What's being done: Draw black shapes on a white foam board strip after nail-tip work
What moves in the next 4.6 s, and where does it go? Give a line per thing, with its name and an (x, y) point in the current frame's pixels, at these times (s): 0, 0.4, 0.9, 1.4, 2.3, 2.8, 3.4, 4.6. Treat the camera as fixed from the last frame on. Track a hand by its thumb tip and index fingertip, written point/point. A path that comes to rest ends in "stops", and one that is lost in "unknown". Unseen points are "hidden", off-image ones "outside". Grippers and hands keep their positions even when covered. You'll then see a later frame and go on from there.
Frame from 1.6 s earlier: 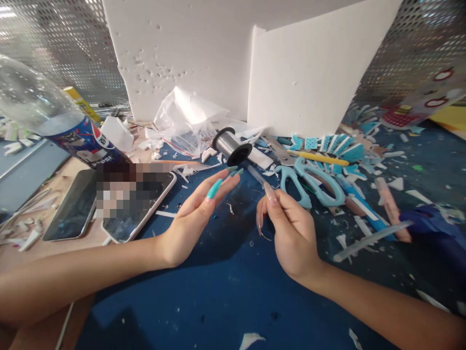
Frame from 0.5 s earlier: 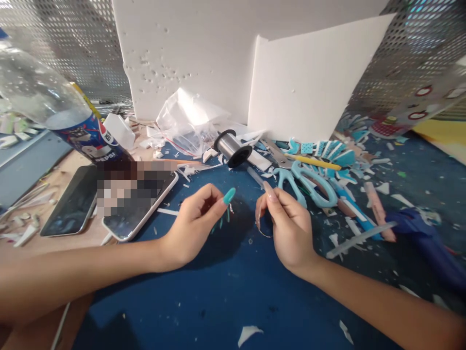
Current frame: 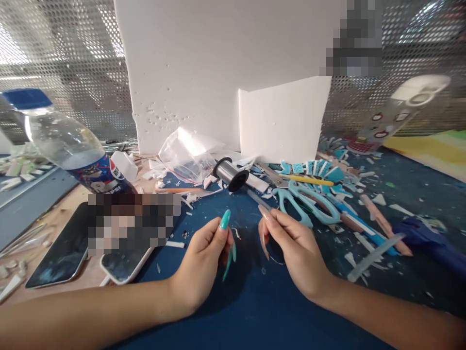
thin wire strand with tiny beads: (269, 253) (246, 239) (242, 239) (242, 239) (239, 242) (242, 246) (240, 248) (244, 238)
left hand: (233, 217)/(228, 244) (237, 223)/(230, 251) (237, 224)/(234, 252) (236, 224)/(234, 251) (235, 226)/(232, 253) (241, 232)/(234, 254) (240, 232)/(228, 256) (228, 222)/(225, 240)
right hand: (263, 211)/(268, 243) (251, 233)/(255, 263) (251, 237)/(257, 263) (251, 236)/(256, 262) (244, 240)/(260, 264) (243, 238)/(251, 266) (241, 240)/(249, 271) (248, 229)/(257, 258)

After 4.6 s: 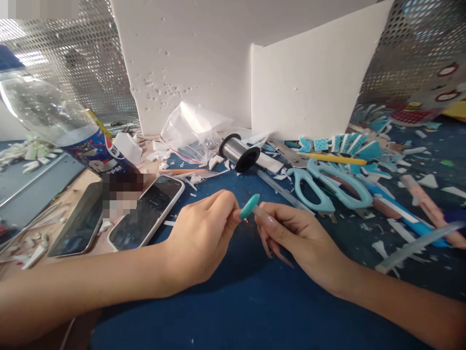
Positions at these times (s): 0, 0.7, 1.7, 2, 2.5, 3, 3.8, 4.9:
thin wire strand with tiny beads: (252, 222) (268, 239) (268, 240) (266, 240) (267, 240) (251, 207) (249, 209) (248, 218)
left hand: (233, 203)/(230, 223) (212, 216)/(216, 221) (212, 214)/(212, 219) (212, 219)/(218, 221) (229, 220)/(228, 232) (234, 198)/(224, 218) (227, 197)/(225, 223) (238, 201)/(227, 229)
right hand: (256, 211)/(266, 243) (261, 201)/(261, 226) (260, 202)/(262, 227) (257, 203)/(261, 229) (260, 202)/(262, 228) (266, 205)/(262, 230) (269, 211)/(262, 237) (265, 216)/(263, 243)

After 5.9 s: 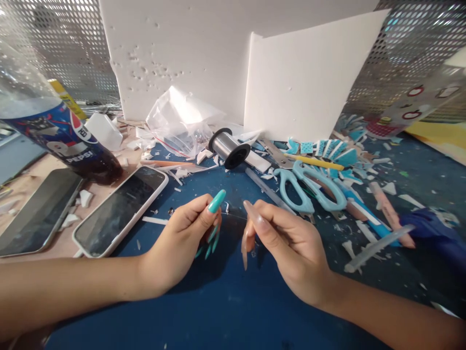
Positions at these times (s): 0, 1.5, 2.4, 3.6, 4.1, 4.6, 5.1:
left hand: (223, 200)/(212, 229) (235, 197)/(220, 226) (231, 211)/(223, 233) (218, 201)/(211, 224) (218, 202)/(213, 224) stops
right hand: (252, 216)/(251, 247) (237, 213)/(245, 243) (238, 212)/(238, 239) (251, 213)/(249, 238) stops

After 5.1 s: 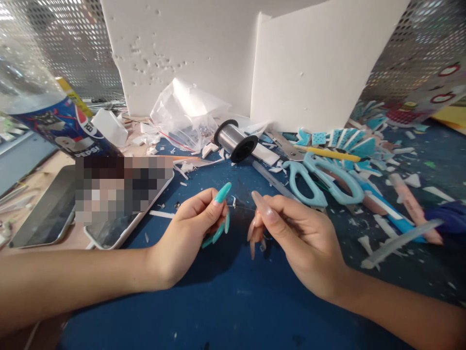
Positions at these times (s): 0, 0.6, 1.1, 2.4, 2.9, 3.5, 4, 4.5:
thin wire strand with tiny beads: (245, 208) (244, 208) (243, 208) (271, 213) (305, 220) (289, 220) (249, 217) (248, 217)
left hand: (226, 195)/(223, 217) (226, 196)/(223, 218) (225, 195)/(222, 218) (255, 183)/(240, 212) (271, 200)/(255, 199) (262, 236)/(253, 248) (238, 204)/(230, 230) (239, 203)/(233, 225)
right hand: (258, 208)/(257, 234) (257, 207)/(257, 235) (258, 206)/(258, 233) (300, 185)/(252, 216) (335, 160)/(312, 194) (306, 180)/(292, 210) (267, 219)/(268, 249) (264, 222)/(262, 240)

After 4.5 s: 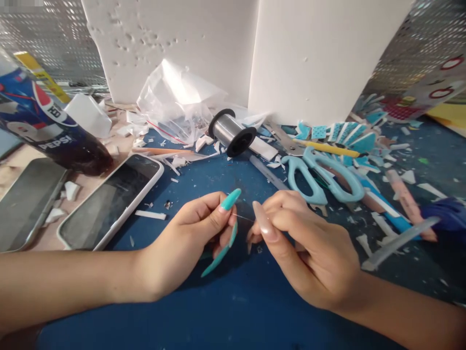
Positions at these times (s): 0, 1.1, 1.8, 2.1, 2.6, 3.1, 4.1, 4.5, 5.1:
thin wire strand with tiny beads: (246, 219) (241, 220) (246, 226) (247, 222) (257, 221) (270, 249) (258, 230) (254, 230) (251, 231)
left hand: (236, 203)/(229, 228) (237, 204)/(230, 223) (229, 216)/(213, 243) (222, 204)/(217, 243) (235, 206)/(226, 237) (237, 224)/(230, 249) (178, 201)/(188, 201) (200, 194)/(207, 198) (232, 198)/(223, 218)
right hand: (264, 224)/(262, 245) (253, 222)/(257, 251) (254, 223)/(257, 255) (260, 215)/(256, 246) (266, 214)/(249, 239) (270, 218)/(257, 260) (263, 188)/(270, 220) (261, 189)/(269, 222) (272, 197)/(270, 229)

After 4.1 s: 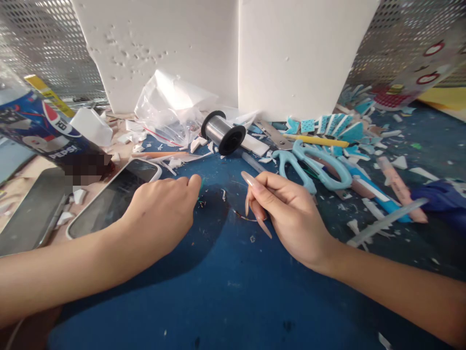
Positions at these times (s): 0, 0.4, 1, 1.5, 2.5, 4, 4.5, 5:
thin wire strand with tiny beads: (245, 218) (242, 218) (238, 218) (232, 210) (232, 210) (244, 224) (255, 222) (255, 222)
left hand: (175, 198)/(185, 199) (196, 191)/(203, 195) (222, 191)/(215, 210) (221, 192)/(214, 216) (221, 193)/(214, 217) (221, 192)/(216, 211) (200, 193)/(194, 201) (193, 194)/(186, 199)
right hand: (248, 179)/(256, 208) (246, 180)/(256, 210) (254, 186)/(256, 215) (243, 207)/(250, 237) (242, 207)/(248, 235) (246, 194)/(237, 219) (245, 187)/(253, 220) (246, 187)/(255, 219)

